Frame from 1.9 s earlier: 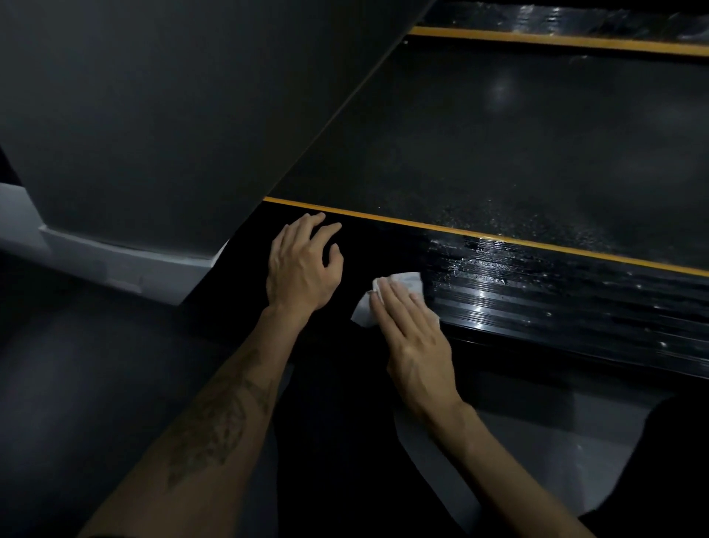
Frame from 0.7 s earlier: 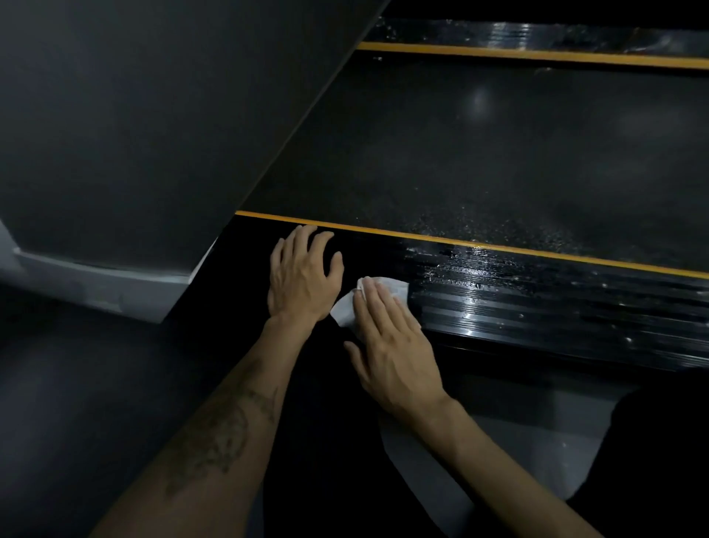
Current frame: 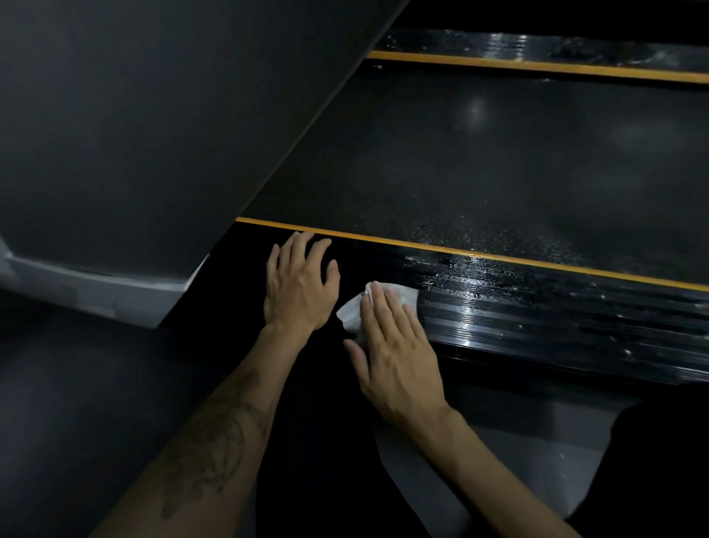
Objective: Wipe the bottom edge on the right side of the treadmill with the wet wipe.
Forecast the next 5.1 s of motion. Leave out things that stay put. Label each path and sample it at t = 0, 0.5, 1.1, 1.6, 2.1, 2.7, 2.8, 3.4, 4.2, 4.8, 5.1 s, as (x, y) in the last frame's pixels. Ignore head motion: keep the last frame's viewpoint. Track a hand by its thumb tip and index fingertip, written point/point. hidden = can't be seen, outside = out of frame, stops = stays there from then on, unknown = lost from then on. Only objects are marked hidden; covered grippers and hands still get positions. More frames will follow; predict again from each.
white wet wipe: (378, 310) (373, 287) (382, 291) (375, 273) (385, 262) (392, 263) (404, 263) (402, 268) (402, 275) (409, 290) (418, 288)
left hand: (329, 262)/(322, 241) (327, 260)/(322, 240) (327, 260)/(322, 240) (327, 260)/(322, 239) (330, 261)/(324, 240) (336, 262)/(336, 244) (337, 259)/(335, 243) (353, 265)/(347, 247) stops
right hand: (350, 337)/(369, 290) (358, 302)/(365, 264) (364, 307)/(376, 269) (359, 286)/(369, 250) (368, 274)/(384, 239) (374, 276)/(388, 241) (386, 274)/(401, 240) (380, 282)/(397, 247) (387, 289)/(397, 253) (386, 306)/(402, 272) (393, 301)/(412, 268)

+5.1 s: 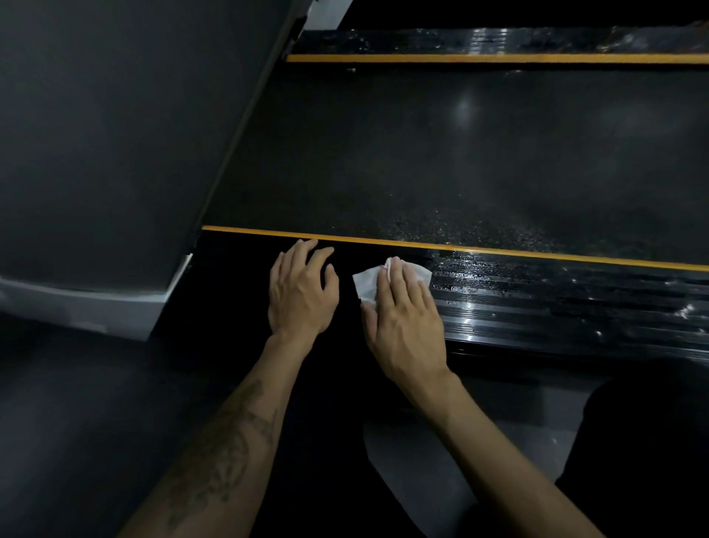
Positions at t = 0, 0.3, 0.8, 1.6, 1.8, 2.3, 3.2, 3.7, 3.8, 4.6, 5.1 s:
white wet wipe: (392, 284) (383, 280) (392, 291) (392, 307) (380, 297) (389, 313) (379, 314) (392, 324) (385, 332) (417, 328) (412, 310)
left hand: (326, 267)/(323, 249) (325, 267)/(323, 250) (327, 267)/(324, 251) (331, 270)/(328, 255) (332, 268)/(328, 255) (331, 271)/(331, 256) (330, 269)/(328, 255) (330, 270)/(329, 256) (329, 270)/(330, 255) (356, 271)/(347, 258) (359, 272)/(354, 256)
right hand: (368, 299)/(387, 265) (363, 295)/(377, 260) (369, 306)/(388, 274) (377, 327)/(390, 293) (368, 313)/(377, 279) (381, 335)/(385, 300) (372, 332)/(375, 300) (385, 345)/(390, 311) (379, 353)/(381, 319) (410, 347)/(411, 312) (400, 325)/(406, 290)

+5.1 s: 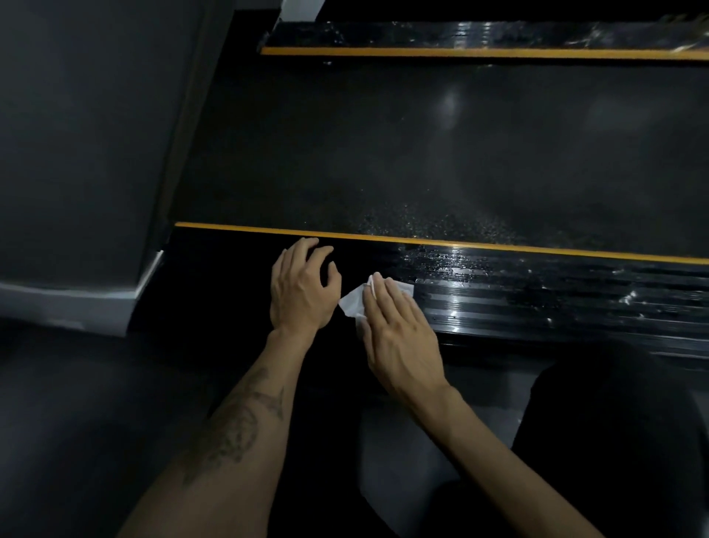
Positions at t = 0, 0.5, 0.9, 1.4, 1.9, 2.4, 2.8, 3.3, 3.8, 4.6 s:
white wet wipe: (377, 302) (384, 297) (384, 293) (392, 294) (384, 294) (384, 282) (388, 282) (396, 287) (377, 274) (379, 260)
right hand: (365, 317)/(372, 283) (373, 309)/(382, 279) (371, 304)/(381, 271) (372, 306)/(389, 274) (365, 305)/(377, 273) (369, 289)/(382, 255) (373, 287)/(386, 254) (376, 293)/(393, 262) (362, 280)/(372, 248) (365, 267)/(374, 238)

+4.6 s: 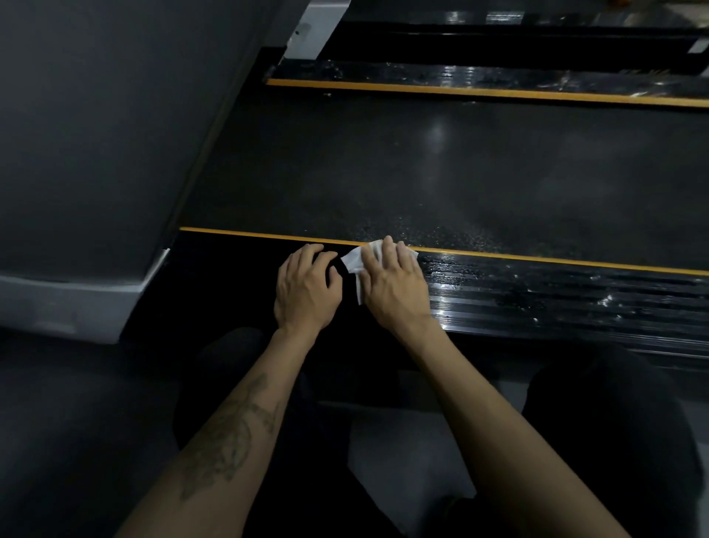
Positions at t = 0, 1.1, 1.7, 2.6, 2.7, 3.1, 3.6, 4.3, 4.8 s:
white wet wipe: (376, 263) (402, 261) (394, 265) (413, 268) (412, 270) (405, 266) (412, 268) (408, 271) (419, 280)
left hand: (328, 273)/(328, 259) (333, 273)/(335, 256) (349, 269)/(343, 259) (349, 269)/(342, 259) (349, 269)/(342, 259) (350, 270)/(342, 259) (351, 273)/(348, 260) (351, 275)/(350, 262) (354, 274)/(352, 264)
right hand: (363, 268)/(370, 243) (383, 275)/(396, 250) (381, 274)/(392, 253) (393, 278)/(414, 251) (391, 280)/(418, 251) (382, 283)/(403, 255) (395, 275)/(405, 250) (395, 278)/(404, 251) (406, 288)/(418, 262)

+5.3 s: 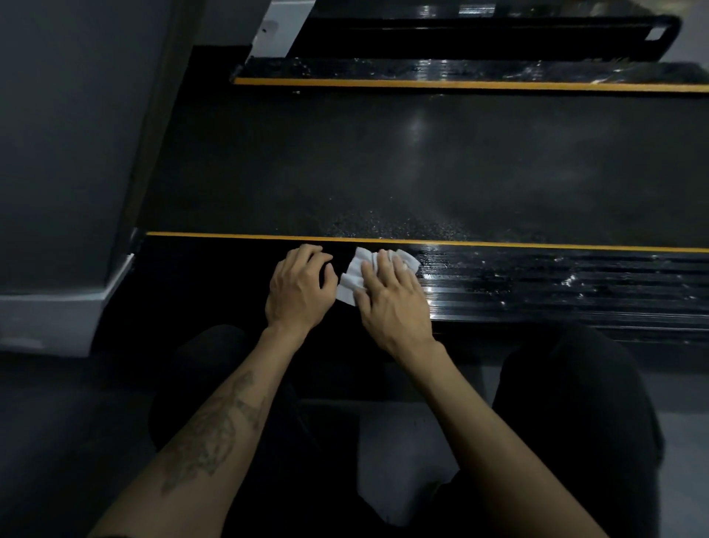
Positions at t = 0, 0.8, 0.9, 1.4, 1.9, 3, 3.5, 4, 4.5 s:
white wet wipe: (377, 275) (382, 277) (394, 277) (386, 294) (382, 287) (384, 300) (397, 308) (393, 308) (408, 305)
left hand: (325, 269)/(324, 261) (328, 268)/(329, 264) (329, 270)/(330, 263) (327, 274)/(329, 264) (335, 281)/(329, 260) (333, 283)/(329, 260) (334, 282)/(331, 260) (339, 277)/(334, 264) (367, 266)/(355, 249)
right hand: (361, 286)/(371, 257) (370, 286)/(379, 255) (383, 286)/(397, 256) (371, 306)/(385, 278) (368, 298)/(374, 268) (371, 316)/(381, 282) (373, 327)/(401, 291) (363, 337)/(384, 293) (390, 328)/(409, 286)

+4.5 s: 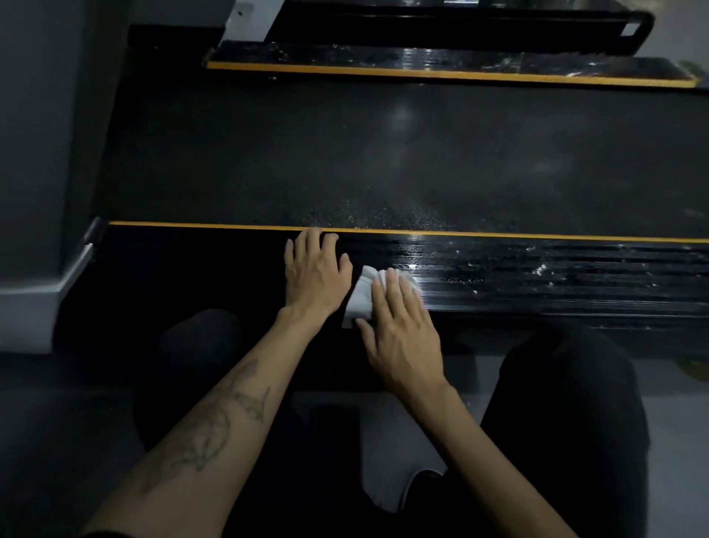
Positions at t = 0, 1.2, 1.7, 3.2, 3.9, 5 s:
white wet wipe: (381, 295) (388, 294) (394, 291) (392, 272) (396, 267) (391, 256)
right hand: (363, 318)/(383, 276) (362, 317)/(385, 277) (358, 316)/(386, 277) (377, 277)/(389, 249) (377, 275)/(392, 248) (371, 263)/(384, 237)

